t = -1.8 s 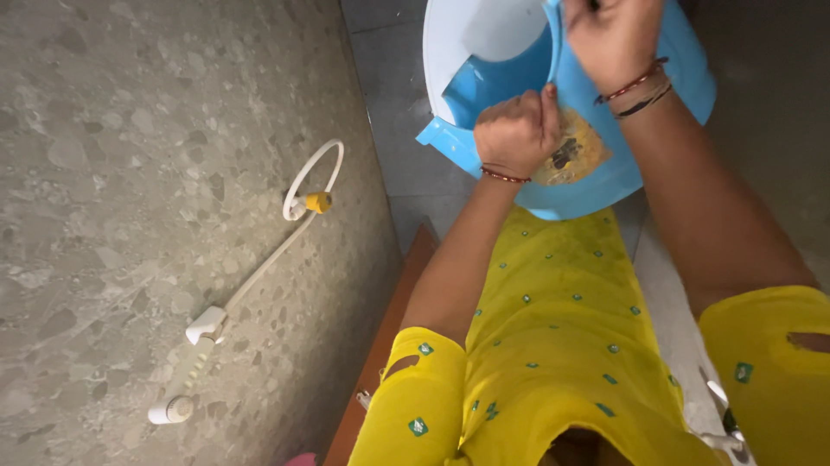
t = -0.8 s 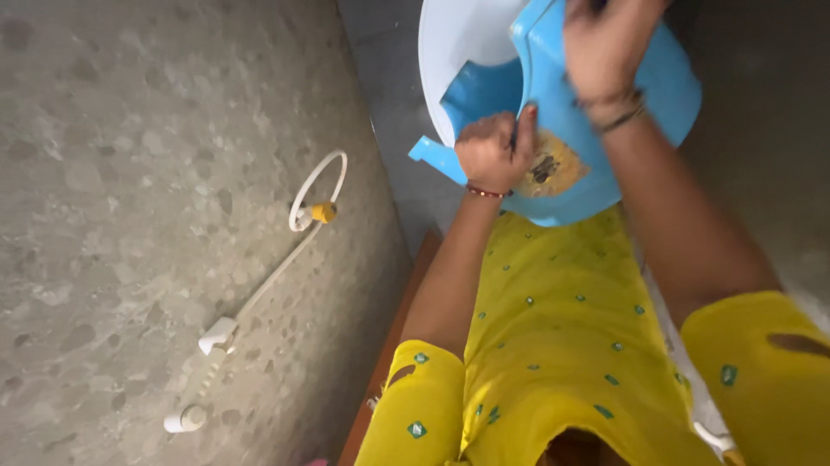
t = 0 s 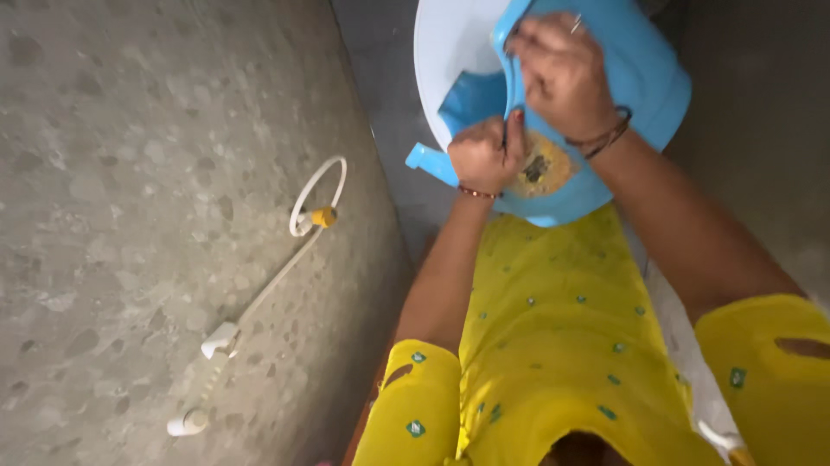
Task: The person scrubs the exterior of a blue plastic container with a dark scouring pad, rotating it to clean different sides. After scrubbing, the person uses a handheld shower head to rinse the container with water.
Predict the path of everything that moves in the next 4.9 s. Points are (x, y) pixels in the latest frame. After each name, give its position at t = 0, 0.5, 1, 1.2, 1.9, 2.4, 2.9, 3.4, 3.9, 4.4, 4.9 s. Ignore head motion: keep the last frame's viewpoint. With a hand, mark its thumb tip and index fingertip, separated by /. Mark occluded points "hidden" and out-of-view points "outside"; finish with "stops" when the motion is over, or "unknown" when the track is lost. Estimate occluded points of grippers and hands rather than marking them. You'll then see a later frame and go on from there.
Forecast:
blue plastic stool-like container: (560, 110) (559, 115) (559, 119) (557, 118) (562, 116) (542, 103) (578, 94) (569, 87) (559, 94) (545, 77) (556, 78)
dark scouring pad: (516, 31) (541, 26) (526, 36) (554, 80) (611, 124) (600, 134) (629, 140) (619, 140) (630, 66) (626, 42) (618, 68)
left hand: (519, 108)/(505, 139) (520, 111)/(504, 144) (519, 109)/(505, 139) (517, 105)/(503, 138) (519, 104)/(502, 137) (548, 43)/(507, 83) (530, 42)/(499, 82) (511, 23)/(493, 68) (509, 19)/(493, 63) (475, 23)/(480, 53) (479, 32)/(482, 74)
right hand: (547, 52)/(526, 47) (547, 17)/(539, 21) (539, 56)/(525, 46) (565, 94)/(555, 82) (614, 142)/(603, 129) (598, 141)/(603, 133) (635, 148)/(634, 138) (623, 153)/(616, 143) (635, 76)/(634, 70) (634, 47)/(627, 44) (637, 44)/(627, 43)

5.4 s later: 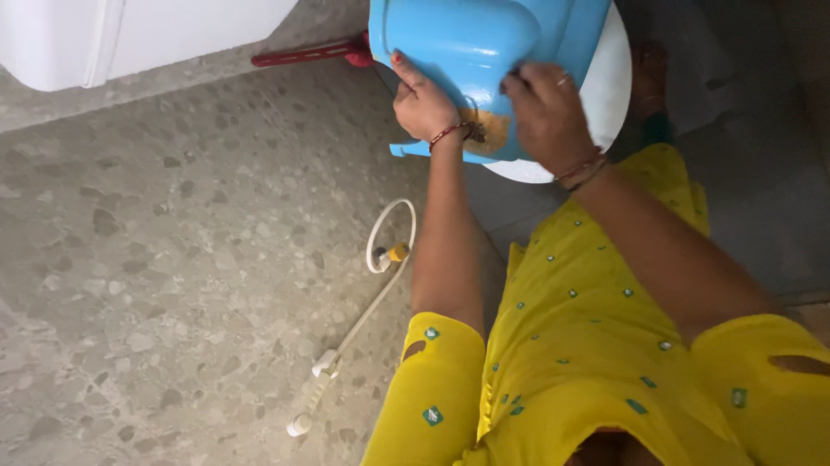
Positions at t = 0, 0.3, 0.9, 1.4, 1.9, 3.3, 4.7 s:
blue plastic stool-like container: (490, 62) (484, 64) (482, 60) (504, 80) (505, 75) (503, 78) (500, 67)
dark scouring pad: (512, 78) (548, 29) (491, 50) (442, 66) (393, 53) (403, 62) (406, 69)
left hand: (395, 53)/(428, 72) (389, 57)/(426, 77) (392, 56)/(429, 80) (402, 101)/(423, 125) (410, 100)/(428, 131) (409, 111)/(426, 138) (416, 107)/(412, 112)
right hand: (517, 97)/(507, 83) (547, 36)/(548, 28) (497, 71)/(489, 59) (458, 74)/(442, 74) (414, 68)/(397, 56) (414, 74)/(406, 56) (428, 86)/(408, 73)

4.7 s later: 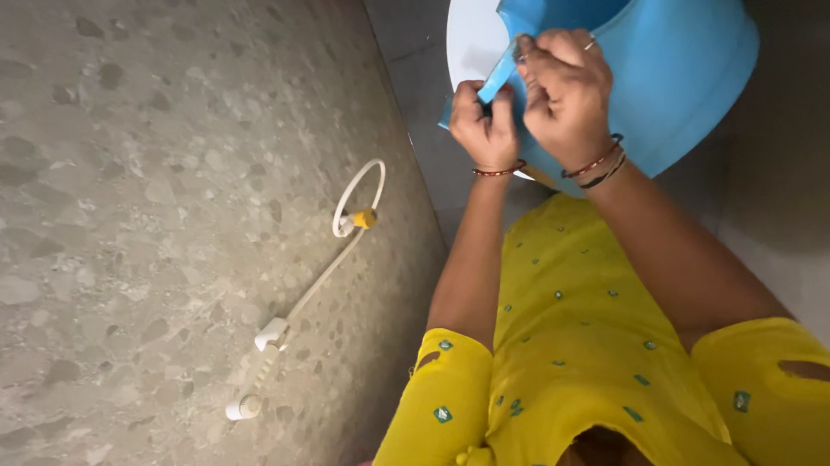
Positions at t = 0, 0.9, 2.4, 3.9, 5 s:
blue plastic stool-like container: (610, 75) (613, 84) (620, 91) (588, 111) (604, 91)
dark scouring pad: (523, 49) (505, 58) (519, 65) (589, 80) (610, 36)
left hand: (499, 91)/(489, 94) (497, 100)/(490, 101) (489, 101)/(484, 106) (480, 78)/(464, 96) (555, 59)/(537, 91)
right hand: (538, 76)/(525, 55) (514, 69)/(509, 57) (515, 66)/(525, 62) (594, 74)/(598, 76) (611, 37)/(618, 33)

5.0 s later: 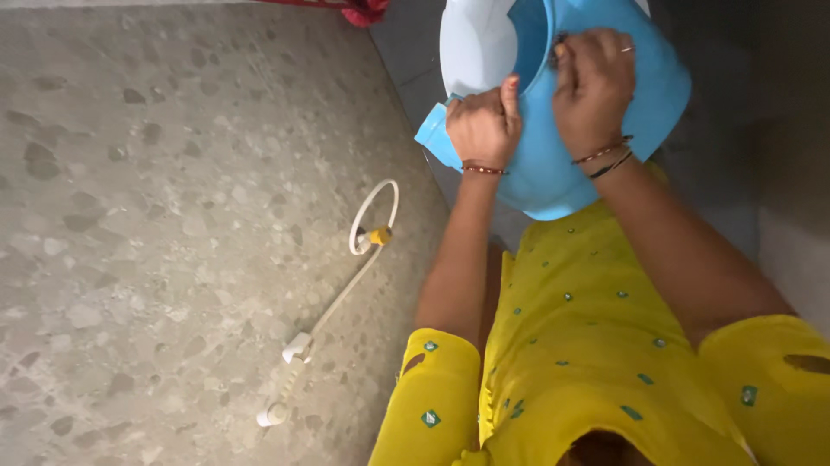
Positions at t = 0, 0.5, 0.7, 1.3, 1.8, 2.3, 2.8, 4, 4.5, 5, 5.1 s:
blue plastic stool-like container: (564, 101) (580, 86) (579, 92) (584, 90) (573, 88) (569, 93) (573, 96) (558, 108) (565, 93) (569, 98) (571, 102)
dark scouring pad: (558, 52) (525, 81) (549, 30) (526, 80) outside (579, 48) (533, 17) (581, 27) (588, 47) (532, 33) (512, 64)
left hand: (512, 76)/(504, 106) (500, 82)/(506, 94) (502, 80)/(503, 99) (501, 87)/(505, 91) (523, 97)/(496, 103) (512, 90)/(485, 130) (516, 93)/(491, 133) (514, 95)/(508, 103) (499, 83)/(498, 110) (509, 87)/(503, 118) (508, 88)/(506, 112)
right hand: (559, 52)/(563, 48) (533, 102)/(527, 82) (552, 37)/(547, 33) (534, 100)/(526, 82) (509, 18)/outside (583, 66)/(578, 61) (544, 37)/(537, 24) (589, 48)/(582, 13) (597, 59)/(584, 40) (536, 63)/(530, 33) (515, 83)/(508, 55)

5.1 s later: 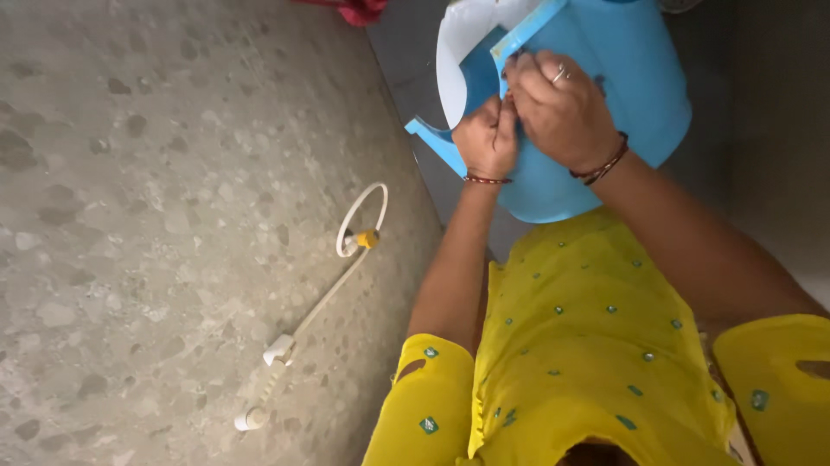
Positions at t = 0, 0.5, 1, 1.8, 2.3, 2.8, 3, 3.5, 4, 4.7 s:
blue plastic stool-like container: (568, 104) (564, 100) (560, 98) (523, 110) (524, 112) (531, 101) (536, 96) (543, 100) (558, 103) (574, 99)
dark scouring pad: (512, 65) (527, 41) (601, 15) (493, 34) (491, 50) (492, 33) (490, 21) outside outside (569, 1)
right hand: (515, 84)/(509, 56) (527, 41)/(529, 31) outside (509, 41)/(496, 39) (514, 66)/(490, 59) (513, 60)/(486, 47) (505, 43)/(484, 31) outside outside outside

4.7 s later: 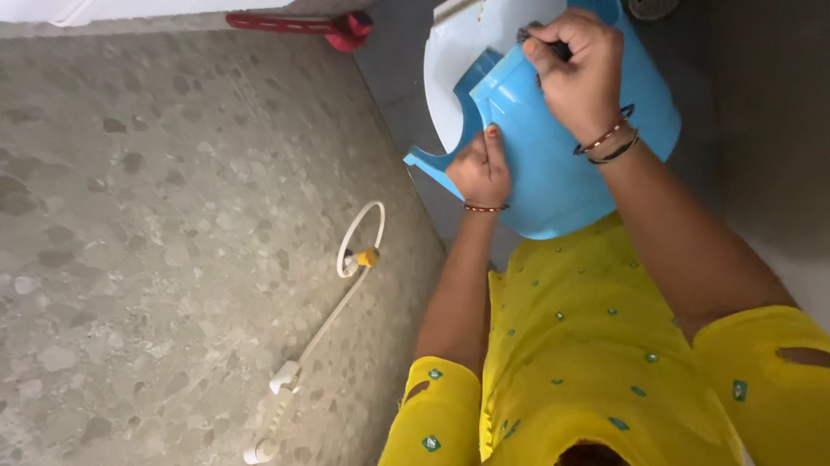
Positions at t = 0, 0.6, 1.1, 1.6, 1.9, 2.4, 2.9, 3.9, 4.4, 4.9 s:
blue plastic stool-like container: (555, 127) (548, 117) (522, 140) (522, 144) (534, 129) (557, 126) (576, 120) (588, 126) (587, 134) (584, 144)
dark scouring pad: (542, 43) (504, 87) (626, 91) (637, 110) (647, 122) (601, 183) (512, 199) (493, 204) (499, 175) (525, 165)
left hand: (493, 121)/(494, 142) (447, 159)/(459, 179) (414, 190)/(430, 192) (445, 162)/(433, 152) (490, 171)/(465, 148) (507, 203)/(493, 192) (473, 200)/(500, 176) (469, 185)/(511, 172) (458, 179)/(495, 159) (482, 180)/(475, 175)
right hand: (531, 32)/(537, 29) (501, 111)/(493, 89) (614, 89)/(613, 79) (622, 120)/(624, 93) (643, 125)/(649, 100) (594, 184)/(592, 167) (516, 191)/(502, 182) (491, 203)/(486, 195) (499, 174)/(495, 169) (519, 160)/(514, 162)

